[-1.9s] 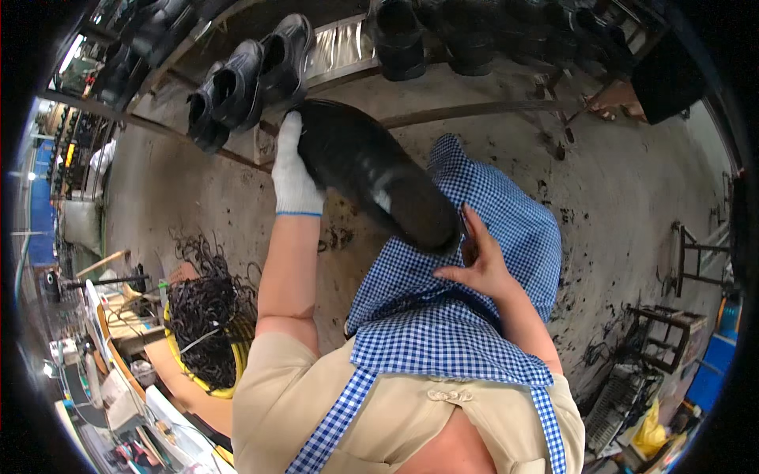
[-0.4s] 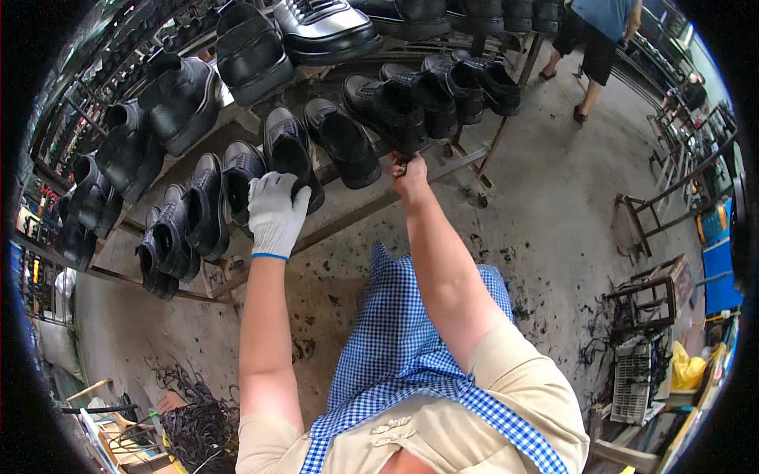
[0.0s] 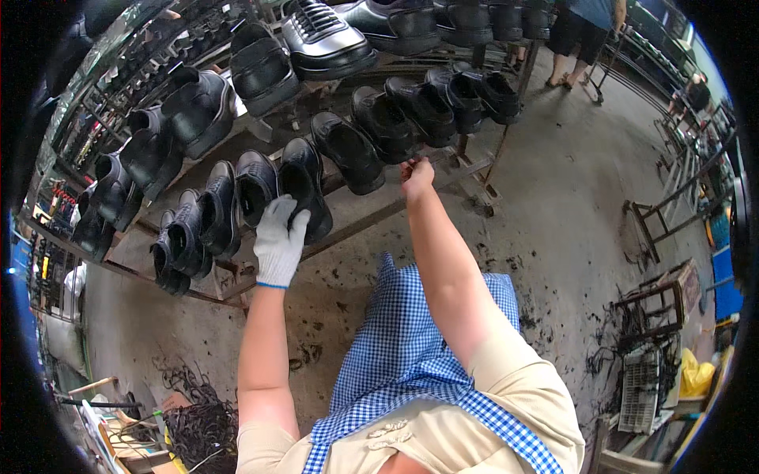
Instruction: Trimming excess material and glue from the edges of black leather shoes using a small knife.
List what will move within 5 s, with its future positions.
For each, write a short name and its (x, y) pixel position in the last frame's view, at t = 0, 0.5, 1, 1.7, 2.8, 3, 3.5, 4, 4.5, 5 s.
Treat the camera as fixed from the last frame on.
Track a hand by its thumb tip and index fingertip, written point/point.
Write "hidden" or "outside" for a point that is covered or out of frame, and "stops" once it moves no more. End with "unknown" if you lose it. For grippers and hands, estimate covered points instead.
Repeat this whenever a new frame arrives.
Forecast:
black leather shoe: (304, 187) (312, 297) (304, 335) (349, 340) (330, 328) (314, 327) (300, 332) (317, 331) (347, 316) (353, 332)
small trimming knife: hidden hidden hidden (404, 330) (378, 326) (367, 323) (354, 324) (391, 326) (401, 321) (411, 317)
metal shoe rack: (332, 178) (325, 187) (331, 215) (338, 224) stops
left hand: (304, 213)/(293, 203) (290, 328)/(287, 317) (265, 321)/(271, 308) (355, 347)/(361, 331) (333, 339)/(333, 319) (343, 341)/(335, 316) (341, 341)/(336, 318) (345, 344)/(338, 317) (402, 402)/(395, 383) (366, 367)/(346, 345)
right hand: (422, 154)/(413, 156) (425, 146)/(426, 151) (451, 194)/(450, 197) (391, 336)/(384, 316) (397, 345)/(381, 329) (390, 345)/(369, 327) (374, 348)/(356, 326) (386, 335)/(379, 310) (418, 346)/(393, 330) (401, 352)/(392, 317)

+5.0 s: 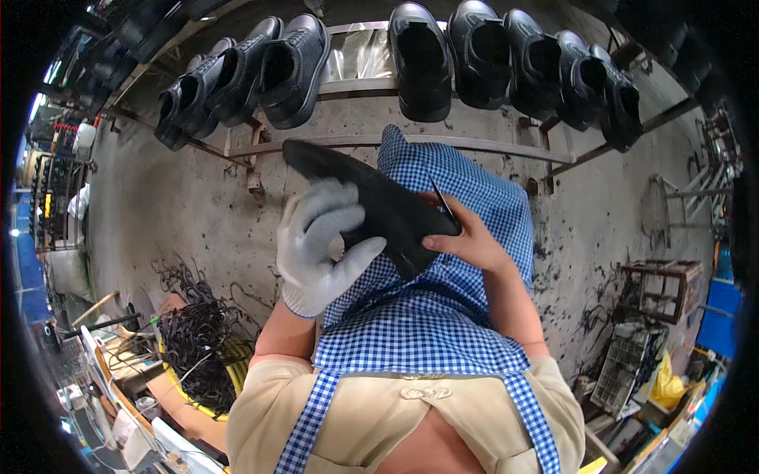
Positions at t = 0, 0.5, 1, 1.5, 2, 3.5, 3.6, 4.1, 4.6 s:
black leather shoe: (377, 204) (398, 254) (399, 242) (399, 244) (395, 241) (375, 239) (374, 221) (364, 226) (378, 262)
small trimming knife: (444, 201) (427, 206) (445, 238) (447, 240) (440, 241) (457, 215) (450, 207) (496, 190) (447, 264)
left hand: (388, 250)/(368, 218) (388, 269)/(398, 200) (386, 263)/(387, 185) (387, 270)/(383, 189) (387, 267)/(380, 185) (302, 252)/(311, 217) (311, 245)/(312, 211) (390, 213)/(382, 148) (424, 251)/(436, 194)
right hand: (427, 242)/(420, 199) (427, 219)/(423, 202) (466, 264)/(455, 240) (466, 266)/(455, 243) (460, 265)/(448, 243) (459, 227)/(443, 227) (458, 223)/(437, 227) (474, 207)/(465, 209) (478, 244)/(458, 225)

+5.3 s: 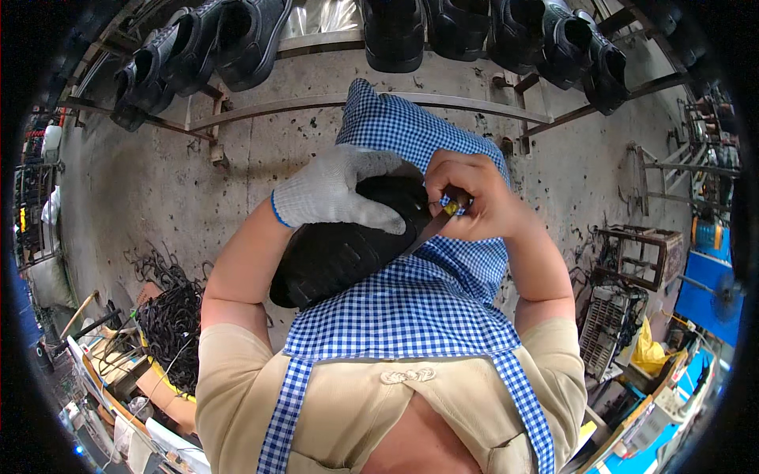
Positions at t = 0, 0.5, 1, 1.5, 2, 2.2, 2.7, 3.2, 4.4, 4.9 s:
black leather shoe: (350, 243) (293, 163) (314, 125) (313, 3) stops
black leather shoe: (394, 32) (394, 32) (394, 32) (394, 32) (389, 3) (409, 61) (342, 192) (322, 184) (336, 180) (329, 181)
small trimming knife: (436, 223) (407, 215) (424, 142) (426, 145) (430, 138) (454, 166) (397, 171) (354, 190) (419, 165) (360, 195)
left hand: (395, 233)/(405, 176) (236, 122)/(244, 100) (252, 207)/(273, 171) (296, 67)/(288, 54) (418, 53)/(393, 27) (450, 140)/(427, 115) (327, 177)/(345, 166) (343, 192)/(347, 176) (350, 185)/(358, 165) (357, 194)/(359, 181)
right hand: (441, 221)/(440, 199) (403, 231)/(405, 206) (393, 142)/(393, 98) (409, 155)/(399, 153) (411, 153)/(403, 140) (413, 185)/(461, 129) (375, 199)/(378, 148) (382, 189)/(374, 173) (395, 178)/(394, 156) (391, 184)/(388, 171)

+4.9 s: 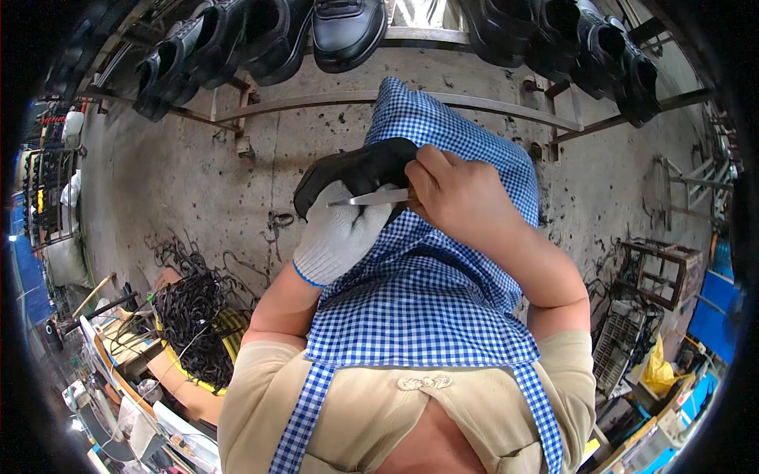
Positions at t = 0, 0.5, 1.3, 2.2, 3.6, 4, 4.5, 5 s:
black leather shoe: (358, 180) (365, 186) (323, 150) (313, 154) (322, 163) (358, 161) (365, 148) (339, 181)
small trimming knife: (389, 197) (445, 140) (386, 157) (382, 155) (384, 133) (441, 135) (447, 153) (451, 166)
left hand: (387, 196)/(388, 182) (366, 192)/(372, 175) (355, 176)/(333, 142) (344, 158)/(347, 135) (370, 171)/(368, 139) (369, 171)/(376, 148) (396, 293)/(407, 257) (340, 154)/(319, 100)
right hand: (421, 187)/(419, 174) (446, 158)/(455, 136) (413, 200)/(395, 163) (403, 198)/(390, 160) (402, 180)/(391, 140) (424, 163)/(418, 136) (456, 203)/(421, 186) (444, 188)/(433, 185)

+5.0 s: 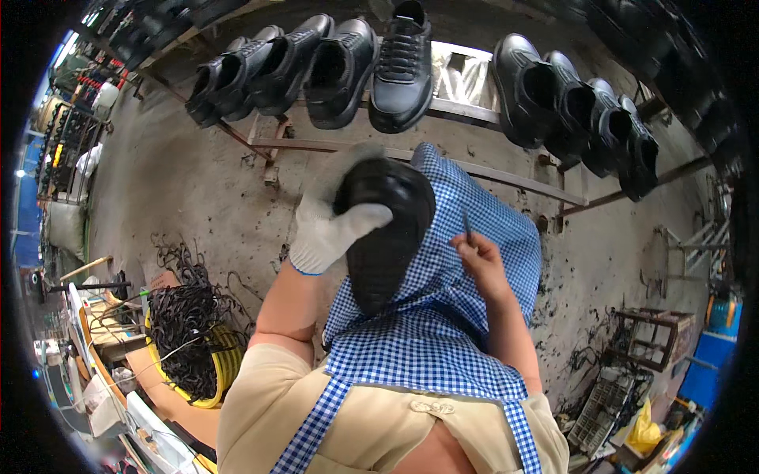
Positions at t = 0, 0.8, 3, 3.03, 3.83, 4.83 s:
black leather shoe: (385, 231) (390, 297) (486, 78) (489, 77) (463, 128) (463, 128)
black leather shoe: (523, 91) (523, 91) (523, 91) (523, 91) (500, 233) (396, 229)
small trimming knife: (467, 231) (437, 290) (479, 179) (482, 188) (534, 281) (440, 281)
left hand: (386, 209)/(374, 159) (442, 292)/(448, 237) (450, 118)/(468, 97) (452, 116)/(472, 96) (478, 243)/(479, 225) (447, 272)/(454, 250)
right hand: (458, 250)/(449, 246) (470, 283)/(473, 268) (472, 174)/(447, 174) (471, 184)/(448, 183) (500, 312)/(536, 228) (464, 267)/(467, 248)

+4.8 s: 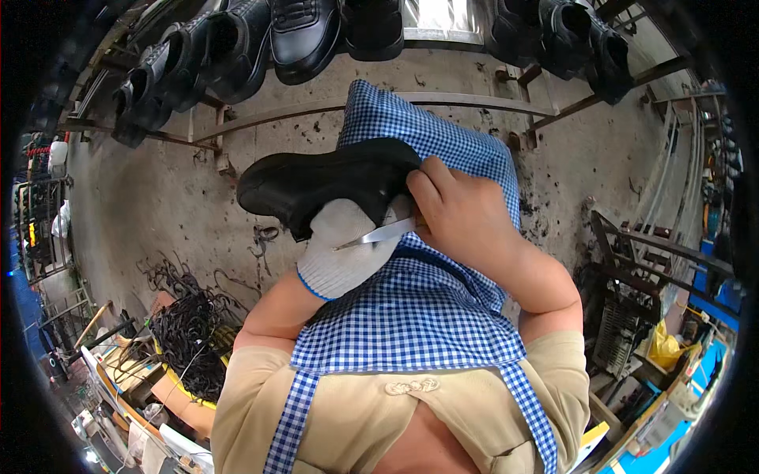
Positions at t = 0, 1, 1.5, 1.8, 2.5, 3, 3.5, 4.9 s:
black leather shoe: (330, 184) (354, 187) (356, 192) (373, 197) (360, 191) (372, 195) (360, 194) (279, 170)
small trimming knife: (394, 230) (409, 229) (414, 233) (433, 244) (413, 225) (428, 217) (418, 182) (355, 163)
left hand: (401, 217)/(403, 190) (413, 220)/(411, 204) (415, 217)/(413, 200) (413, 215)/(413, 199) (409, 217)/(406, 199) (408, 211)/(415, 197) (388, 202)/(387, 198) (344, 168)/(329, 146)
right hand: (420, 207)/(417, 185) (429, 220)/(430, 193) (429, 222)/(434, 197) (431, 222)/(439, 201) (430, 217)/(433, 199) (432, 222)/(442, 200) (418, 193)/(425, 184) (379, 204)/(362, 170)

